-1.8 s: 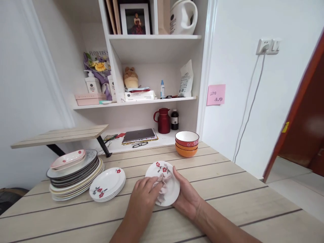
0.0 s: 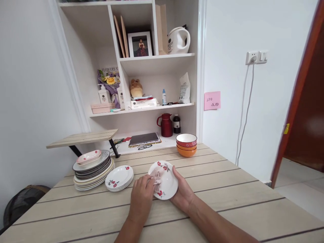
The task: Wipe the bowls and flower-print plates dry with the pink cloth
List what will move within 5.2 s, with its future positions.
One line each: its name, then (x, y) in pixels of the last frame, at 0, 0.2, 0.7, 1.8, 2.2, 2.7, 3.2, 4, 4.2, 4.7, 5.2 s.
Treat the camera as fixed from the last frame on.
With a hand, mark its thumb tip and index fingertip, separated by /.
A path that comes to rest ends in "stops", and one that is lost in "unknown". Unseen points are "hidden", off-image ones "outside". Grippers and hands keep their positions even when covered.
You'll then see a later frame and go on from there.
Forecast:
small white flower-print plate: (163, 180) (165, 177) (164, 178) (161, 181) (161, 182) (161, 182) (161, 183) (160, 184) (160, 184) (160, 184) (149, 189)
pink cloth: (156, 179) (165, 183) (165, 183) (160, 181) (156, 177) (155, 178) (156, 178) (156, 178) (155, 178) (155, 179) (146, 175)
left hand: (152, 184)/(155, 180) (158, 189)/(163, 187) (159, 189)/(163, 187) (155, 186)/(158, 184) (152, 183)/(153, 180) (152, 183)/(153, 180) (152, 183)/(154, 181) (152, 183)/(154, 181) (152, 183)/(154, 181) (151, 182)/(153, 181) (145, 179)/(146, 177)
right hand: (171, 166)/(158, 168) (174, 164)/(159, 168) (172, 164)/(159, 169) (168, 167)/(157, 172) (167, 167)/(156, 171) (168, 167)/(155, 171) (167, 167)/(155, 171) (167, 168)/(155, 172) (167, 168)/(155, 172) (167, 168)/(155, 172) (156, 171)/(143, 175)

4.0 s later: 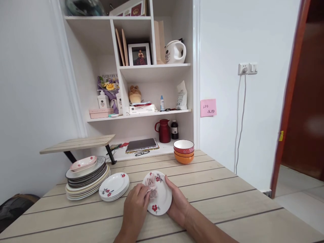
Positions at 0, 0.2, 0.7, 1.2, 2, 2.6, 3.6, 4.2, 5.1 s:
small white flower-print plate: (156, 193) (157, 193) (157, 194) (145, 199) (150, 191) (149, 192) (150, 191) (148, 192) (153, 186)
pink cloth: (152, 187) (152, 187) (152, 188) (142, 183) (158, 188) (155, 185) (148, 182) (152, 182) (148, 182)
left hand: (148, 192)/(150, 190) (148, 192)/(150, 190) (147, 191)/(149, 190) (141, 187)/(142, 185) (154, 200)/(162, 194) (151, 194)/(158, 184) (146, 190)/(148, 179) (151, 193)/(153, 180) (148, 192)/(150, 181)
right hand: (164, 176)/(151, 180) (164, 176)/(151, 180) (164, 176)/(151, 180) (153, 179)/(139, 183) (160, 174)/(147, 181) (158, 174)/(146, 179) (159, 173)/(146, 176) (158, 174)/(145, 177) (163, 172)/(149, 173)

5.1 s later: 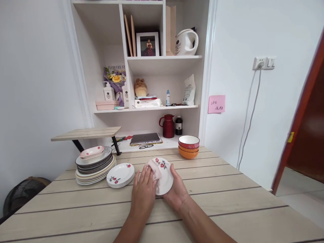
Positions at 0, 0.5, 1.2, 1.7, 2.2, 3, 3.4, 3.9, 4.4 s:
pink cloth: (154, 172) (158, 173) (155, 172) (149, 169) (146, 172) (159, 171) (157, 177) (162, 178) (161, 174)
left hand: (154, 181)/(155, 171) (157, 182)/(159, 171) (155, 181)/(157, 169) (149, 176)/(148, 167) (144, 175)/(145, 169) (159, 186)/(165, 175) (153, 181)/(159, 169) (158, 184)/(164, 174) (160, 185)/(163, 174)
right hand: (169, 164)/(155, 164) (165, 166)/(151, 168) (165, 165)/(152, 167) (170, 164)/(158, 162) (160, 170)/(155, 169) (168, 163)/(158, 166) (162, 168)/(156, 166) (165, 165)/(156, 167) (167, 165)/(154, 166)

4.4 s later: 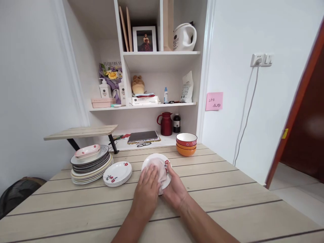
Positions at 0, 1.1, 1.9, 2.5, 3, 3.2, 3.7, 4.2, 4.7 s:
small white flower-print plate: (156, 172) (153, 175) (152, 177) (157, 173) (153, 175) (156, 172) (152, 176) (151, 176) (155, 172)
pink cloth: (158, 171) (149, 176) (158, 182) (157, 177) (152, 178) (152, 179) stops
left hand: (157, 183)/(160, 172) (151, 178)/(151, 168) (155, 185)/(163, 172) (157, 183)/(160, 169) (154, 179)/(151, 164) (155, 181)/(153, 168) (156, 180)/(151, 164) (159, 185)/(162, 169) (156, 181)/(152, 166)

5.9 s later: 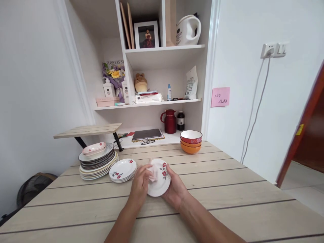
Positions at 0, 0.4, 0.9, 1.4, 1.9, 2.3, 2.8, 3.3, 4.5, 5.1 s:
small white flower-print plate: (156, 178) (158, 174) (159, 170) (159, 176) (157, 174) (160, 168) (158, 170) (156, 173) (155, 174) (160, 172)
pink cloth: (152, 172) (157, 172) (153, 172) (152, 175) (156, 176) (157, 169) (160, 169) (162, 172) (162, 177) (167, 177)
left hand: (148, 172)/(153, 176) (154, 177)/(161, 168) (153, 175)/(148, 162) (153, 180)/(151, 166) (157, 182)/(150, 161) (157, 177)/(150, 159) (161, 181)/(168, 172) (159, 176)/(163, 166) (162, 180)/(170, 171) (163, 182)/(170, 172)
right hand: (164, 164)/(154, 165) (166, 162)/(156, 162) (166, 160)/(157, 160) (163, 165)/(159, 166) (164, 162)/(158, 161) (169, 159)/(159, 158) (172, 158)/(157, 161) (168, 159)/(156, 163) (167, 160)/(155, 164) (170, 159)/(158, 163)

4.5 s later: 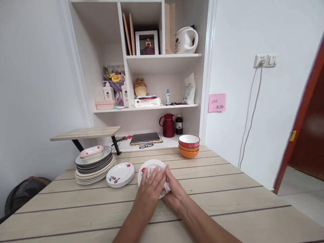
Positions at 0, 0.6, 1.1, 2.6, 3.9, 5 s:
small white flower-print plate: (153, 179) (158, 177) (158, 178) (158, 172) (158, 177) (152, 180)
pink cloth: (159, 182) (165, 182) (157, 176) (153, 181) (160, 174) (161, 184)
left hand: (159, 185)/(168, 176) (160, 187)/(168, 177) (155, 181)/(157, 170) (152, 180)/(151, 176) (156, 184)/(162, 172) (157, 184)/(163, 176)
right hand: (165, 165)/(153, 169) (169, 163)/(156, 167) (167, 165)/(155, 167) (166, 165)/(160, 163) (165, 167)/(155, 167) (162, 168)/(154, 171)

